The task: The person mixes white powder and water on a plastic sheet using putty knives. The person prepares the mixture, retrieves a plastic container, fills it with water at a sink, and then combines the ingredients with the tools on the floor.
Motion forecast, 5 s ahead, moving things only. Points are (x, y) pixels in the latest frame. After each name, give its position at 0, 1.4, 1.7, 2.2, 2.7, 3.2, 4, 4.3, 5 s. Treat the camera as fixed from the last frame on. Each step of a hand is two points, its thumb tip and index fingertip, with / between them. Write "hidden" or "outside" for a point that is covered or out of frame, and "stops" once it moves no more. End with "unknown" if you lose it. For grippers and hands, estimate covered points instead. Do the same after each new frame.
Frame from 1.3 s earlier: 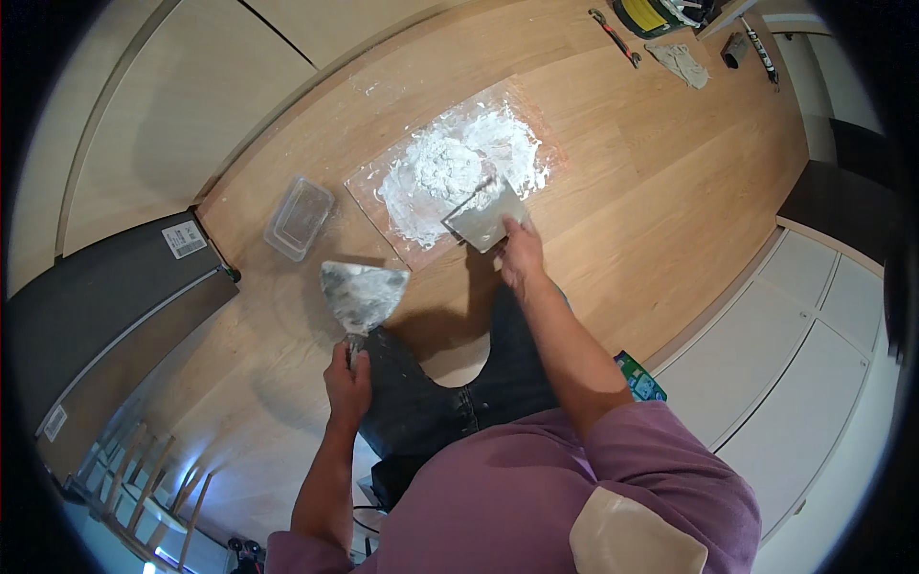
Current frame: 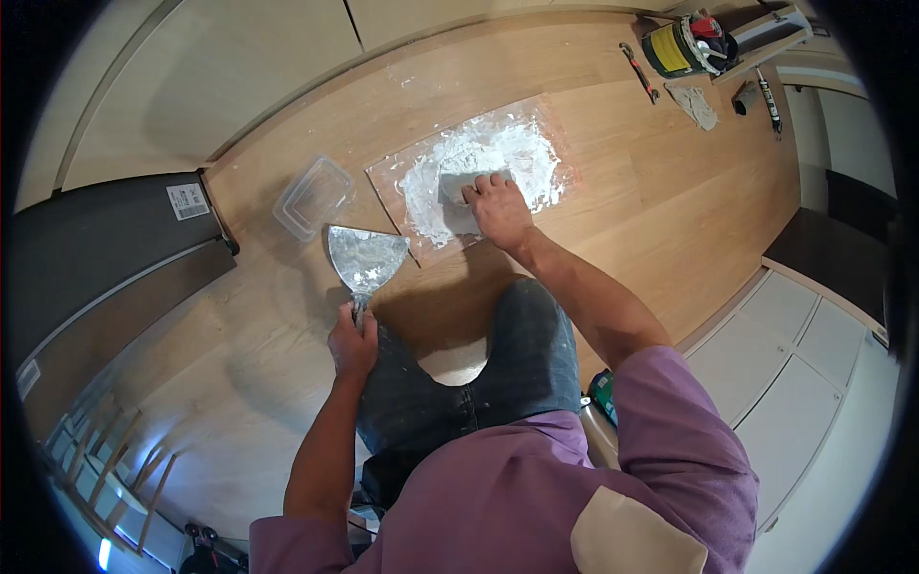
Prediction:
wide putty knife with blue handle: (365, 264) (410, 249) (408, 249) (407, 247) (409, 247) (405, 248) (407, 247) (413, 245) (476, 215)
rectangular metal scraper: (468, 194) (481, 187) (483, 175) (482, 194) (519, 213) (488, 170) (500, 198) (501, 179) (523, 215)
left hand: (368, 312)/(354, 303) (391, 281)/(381, 280) (388, 282)/(378, 283) (387, 279)/(377, 282) (387, 281)/(378, 282) (385, 281)/(376, 280) (388, 281)/(380, 282) (391, 277)/(383, 278) (443, 229)/(442, 253)
right hand: (477, 199)/(472, 186) (494, 209)/(477, 194) (499, 199)/(479, 181) (503, 201)/(490, 193) (526, 207)/(521, 207) (498, 172)/(498, 168) (506, 217)/(491, 198) (509, 200)/(496, 185) (548, 242)/(532, 218)

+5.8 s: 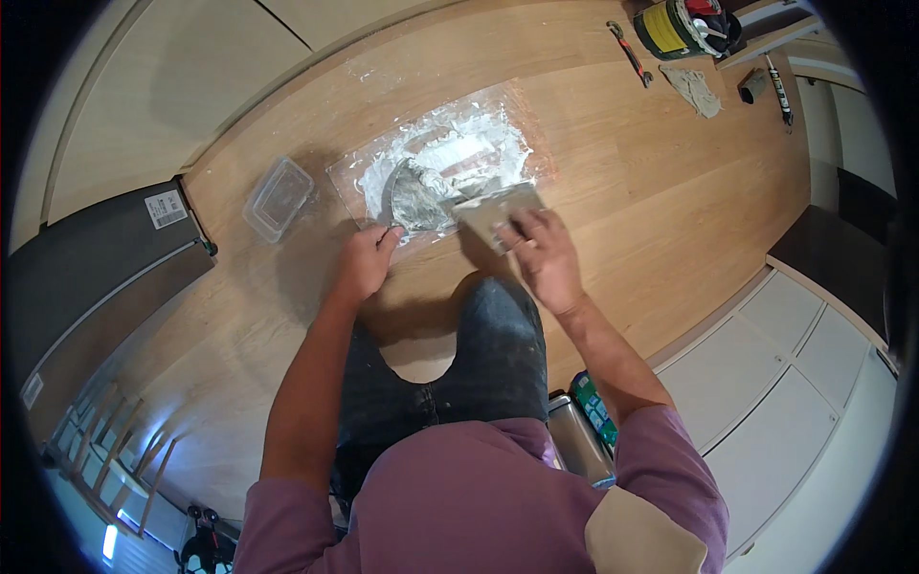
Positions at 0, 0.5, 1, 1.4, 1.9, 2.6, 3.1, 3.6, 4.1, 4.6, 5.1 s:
wide putty knife with blue handle: (416, 204) (424, 225) (438, 254) (444, 241) (439, 227) (410, 194) (426, 237) (409, 265) (416, 226) (346, 295) (339, 289)
rectangular metal scraper: (498, 215) (444, 196) (500, 181) (501, 221) (516, 192) (491, 210) (455, 194) (483, 188) (500, 231) (496, 207) (473, 130)
left hand: (399, 231)/(390, 242) (408, 245)/(392, 254) (394, 274)/(396, 293) (399, 260)/(395, 282) (407, 258)/(402, 279) (393, 225)/(387, 241) (403, 266)/(387, 269) (374, 293)/(370, 312) (373, 248)/(375, 273) (326, 322)/(336, 340) (324, 322)/(338, 335)
right hand: (523, 248)/(503, 223) (467, 218)/(448, 197) (509, 157)/(498, 174) (498, 199)/(498, 217) (545, 192)/(535, 181) (510, 252)/(501, 222) (476, 220)/(457, 196) (499, 171)/(494, 182) (508, 205)/(502, 212) (511, 209)/(513, 205) (480, 122)/(491, 118)

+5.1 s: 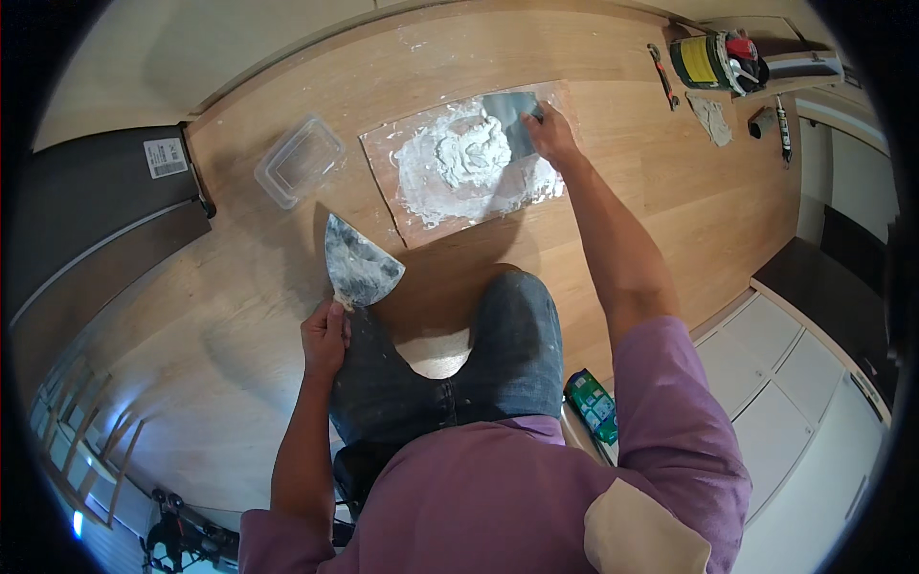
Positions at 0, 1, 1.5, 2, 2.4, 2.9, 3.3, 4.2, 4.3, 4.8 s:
wide putty knife with blue handle: (358, 267) (371, 261) (366, 260) (358, 265) (361, 261) (371, 260) (372, 259) (393, 248) (423, 231) (472, 203)
rectangular metal scraper: (513, 122) (495, 168) (531, 190) (476, 198) (503, 142) (511, 153) (513, 155) (497, 140) (524, 149) (566, 168)
left hand: (338, 301)/(351, 317) (346, 297)/(352, 318) (344, 295)/(349, 317) (340, 296)/(348, 314) (340, 297)/(349, 312) (345, 294)/(353, 310) (347, 293)/(356, 309) (371, 287)/(370, 295) (393, 270)/(391, 278) (438, 216)/(425, 245)
right hand: (523, 116)/(531, 114) (520, 187)/(501, 175) (534, 212)/(528, 203) (484, 205)/(479, 198) (516, 159)/(519, 139) (504, 178)/(505, 154) (515, 179)/(513, 162) (518, 168)/(509, 157) (525, 168)/(518, 155) (588, 200)/(582, 172)

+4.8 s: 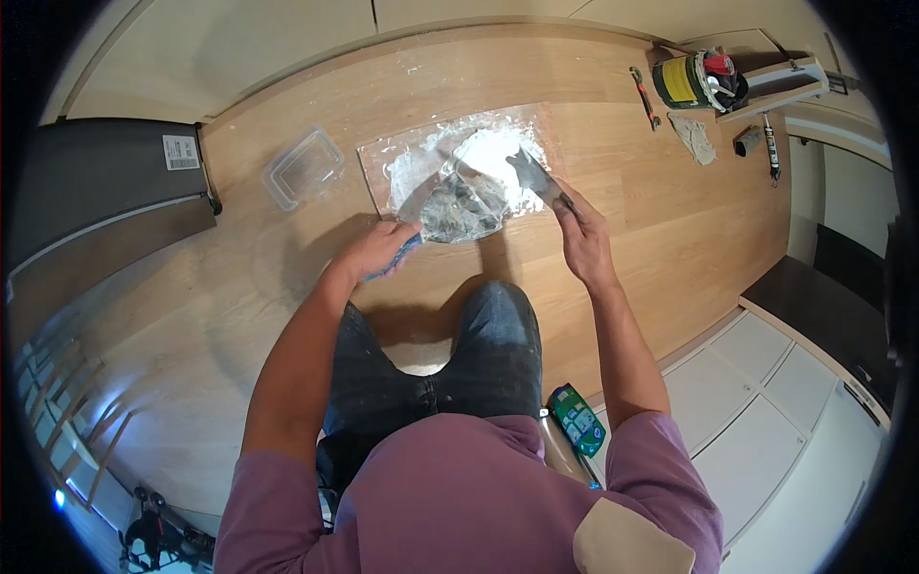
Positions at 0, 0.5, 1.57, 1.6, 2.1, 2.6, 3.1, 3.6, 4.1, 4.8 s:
wide putty knife with blue handle: (454, 212) (476, 199) (419, 275) (421, 274) (403, 263) (383, 258) (381, 255) (360, 217) (480, 233) (483, 242)
rectangular metal scraper: (537, 178) (519, 210) (519, 139) (518, 136) (461, 167) (480, 176) (460, 207) (456, 194) (580, 230) (549, 227)
left hand: (422, 223)/(410, 250) (443, 203)/(421, 231) (387, 293)/(380, 307) (388, 294)/(382, 307) (376, 289)/(373, 303) (359, 288)/(355, 304) (353, 283)/(353, 292) (345, 248)/(345, 259) (436, 230)/(434, 254) (438, 242)/(429, 268)
right hand: (558, 207)/(552, 181) (554, 252)/(529, 225) (535, 137)/(535, 136) (530, 134)/(531, 132) (486, 180)/(476, 163) (478, 203)/(480, 189) (458, 223)/(459, 210) (484, 216)/(477, 203) (590, 278)/(593, 260) (569, 259)/(559, 234)

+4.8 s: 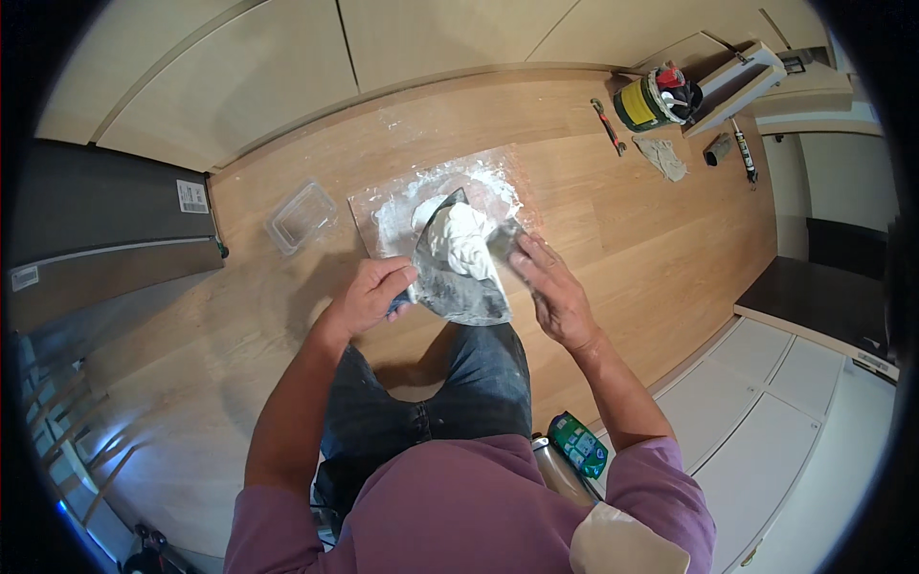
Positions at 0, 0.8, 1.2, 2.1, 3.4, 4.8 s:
wide putty knife with blue handle: (454, 268) (426, 217) (367, 218) (345, 248) (415, 271) (387, 253)
rectangular metal scraper: (511, 250) (507, 261) (500, 254) (435, 262) (481, 248) (447, 230)
left hand: (414, 270)/(408, 294) (390, 237)/(381, 247) (357, 260)/(361, 251) (330, 284)/(338, 281) (378, 281)/(390, 294) (369, 265)/(357, 277)
right hand: (533, 277)/(520, 254) (525, 265)/(516, 259) (517, 259)/(510, 255) (452, 265)/(448, 267) (504, 278)/(486, 257) (456, 221)/(458, 218)

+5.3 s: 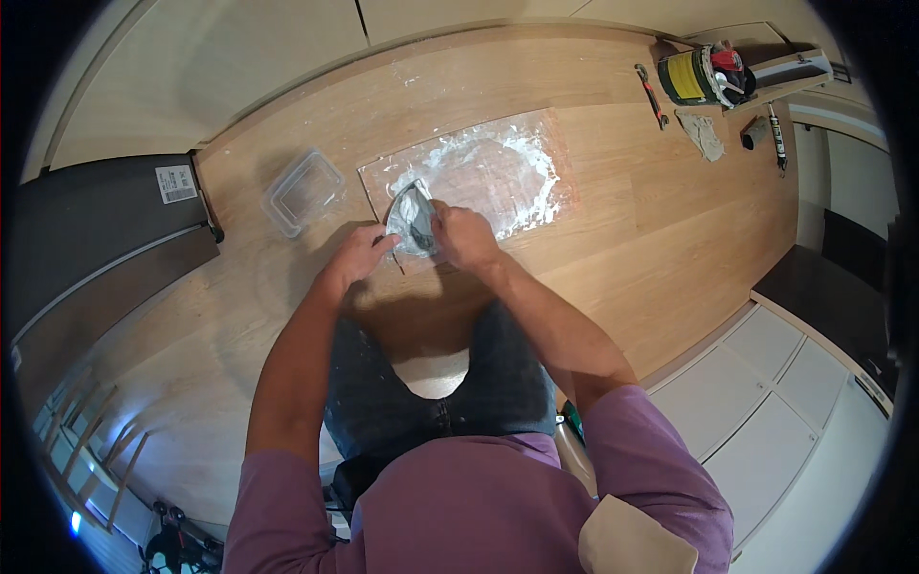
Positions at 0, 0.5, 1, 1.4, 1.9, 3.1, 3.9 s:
wide putty knife with blue handle: (409, 222) (441, 224) (459, 225) (441, 213) (450, 228) (459, 260) (374, 261)
rectangular metal scraper: (427, 218) (503, 259) (528, 237) (442, 234) (468, 228) (542, 209) (473, 218)
left hand: (397, 237)/(385, 246) (415, 244)/(406, 261) (426, 251)/(416, 263) (432, 254)/(425, 241) (432, 266)/(422, 256) (418, 277)/(425, 290) (350, 292)/(362, 299)
right hand: (435, 218)/(437, 208) (509, 285)/(502, 267) (547, 267)/(537, 241) (454, 267)/(453, 246) (473, 222)/(478, 220) (556, 244)/(550, 224) (481, 223)/(479, 216)

